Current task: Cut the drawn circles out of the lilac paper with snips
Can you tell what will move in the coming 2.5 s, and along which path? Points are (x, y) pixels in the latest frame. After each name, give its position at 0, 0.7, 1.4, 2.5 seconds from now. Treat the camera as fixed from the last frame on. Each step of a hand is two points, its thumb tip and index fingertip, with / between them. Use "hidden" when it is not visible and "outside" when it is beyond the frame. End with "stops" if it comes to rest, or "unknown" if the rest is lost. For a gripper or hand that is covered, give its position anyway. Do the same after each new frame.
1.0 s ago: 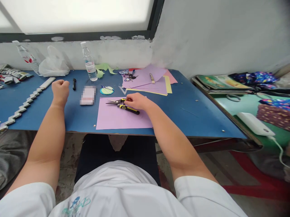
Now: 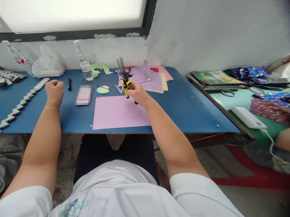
black and yellow snips: (126, 81) (132, 78) (140, 74) (139, 75)
lilac paper with drawn circles: (121, 112) (121, 112) (126, 113) (118, 108)
left hand: (67, 81)/(62, 82) (79, 91)/(74, 90) (118, 136)/(114, 121) (93, 125)/(93, 125)

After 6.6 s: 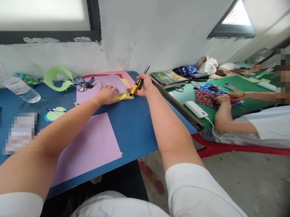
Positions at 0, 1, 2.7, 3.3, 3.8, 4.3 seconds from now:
black and yellow snips: (139, 84) (138, 83) (121, 83) (114, 93) (117, 89) (122, 90)
yellow paper sheet: (123, 95) (120, 89) (101, 102) stops
bunch of dark patterned cutouts: (84, 84) (84, 84) (84, 84) (96, 86) (101, 87) (101, 90)
right hand: (132, 76)/(135, 81) (133, 76)/(134, 82) (116, 92)/(122, 87) (112, 102)/(119, 94) (113, 97)/(120, 91) (115, 94)/(119, 93)

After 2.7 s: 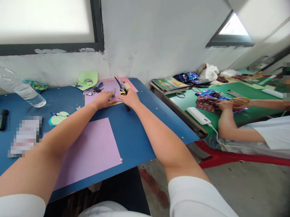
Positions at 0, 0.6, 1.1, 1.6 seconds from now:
black and yellow snips: (122, 89) (116, 99) (119, 95) (123, 96)
bunch of dark patterned cutouts: (94, 89) (100, 92) (103, 93) (103, 95)
right hand: (117, 97)/(123, 93) (113, 107)/(120, 100) (115, 102)/(121, 97) (116, 99)/(120, 99)

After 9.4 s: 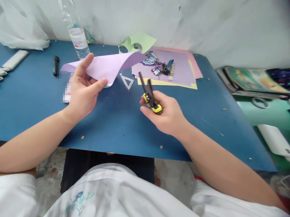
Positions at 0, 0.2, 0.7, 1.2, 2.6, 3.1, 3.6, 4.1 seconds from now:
black and yellow snips: hidden (145, 98) (142, 105) (144, 102) stops
lilac paper with drawn circles: (106, 66) (109, 64) (110, 58) (101, 71) (117, 77) (124, 76) (125, 74) (130, 68)
left hand: (104, 89)/(90, 58) (110, 92)/(99, 60) (120, 111)/(93, 64) (124, 114)/(121, 87) (128, 122)/(111, 78) (126, 118)/(114, 79) (125, 113)/(115, 75) (140, 120)/(131, 77)

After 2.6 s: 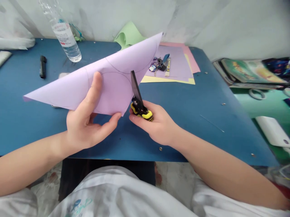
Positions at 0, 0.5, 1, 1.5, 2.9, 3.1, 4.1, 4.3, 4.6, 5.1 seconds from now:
lilac paper with drawn circles: (105, 78) (112, 77) (112, 75) (118, 68) (119, 65) (119, 66) (117, 67) stops
left hand: (122, 129)/(96, 80) (120, 124)/(98, 82) (118, 119)/(98, 78) (135, 127)/(119, 78) (118, 116)/(101, 75) (118, 116)/(99, 71) (118, 123)/(87, 65) unknown
right hand: (129, 116)/(135, 118) (128, 117)/(134, 119) (129, 116)/(135, 119) (128, 117)/(135, 119) (128, 116)/(139, 121) (129, 116)/(138, 121) (130, 115)/(141, 120) stops

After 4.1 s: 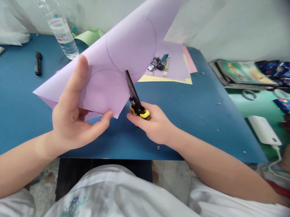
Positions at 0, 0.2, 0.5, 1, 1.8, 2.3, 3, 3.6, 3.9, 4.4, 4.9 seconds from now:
lilac paper with drawn circles: (112, 63) (113, 63) (113, 64) (111, 65) (110, 68) (109, 70) (102, 76) (110, 75) (113, 78) (107, 77) (113, 73)
right hand: (126, 114)/(138, 119) (126, 115)/(139, 119) (127, 114)/(140, 119) (127, 115)/(139, 120) (127, 115)/(140, 120) (125, 116)/(140, 121) (125, 119)/(138, 122) (126, 122)/(135, 123) (127, 121)/(135, 122) (127, 120)/(137, 122) (128, 120)/(135, 122)

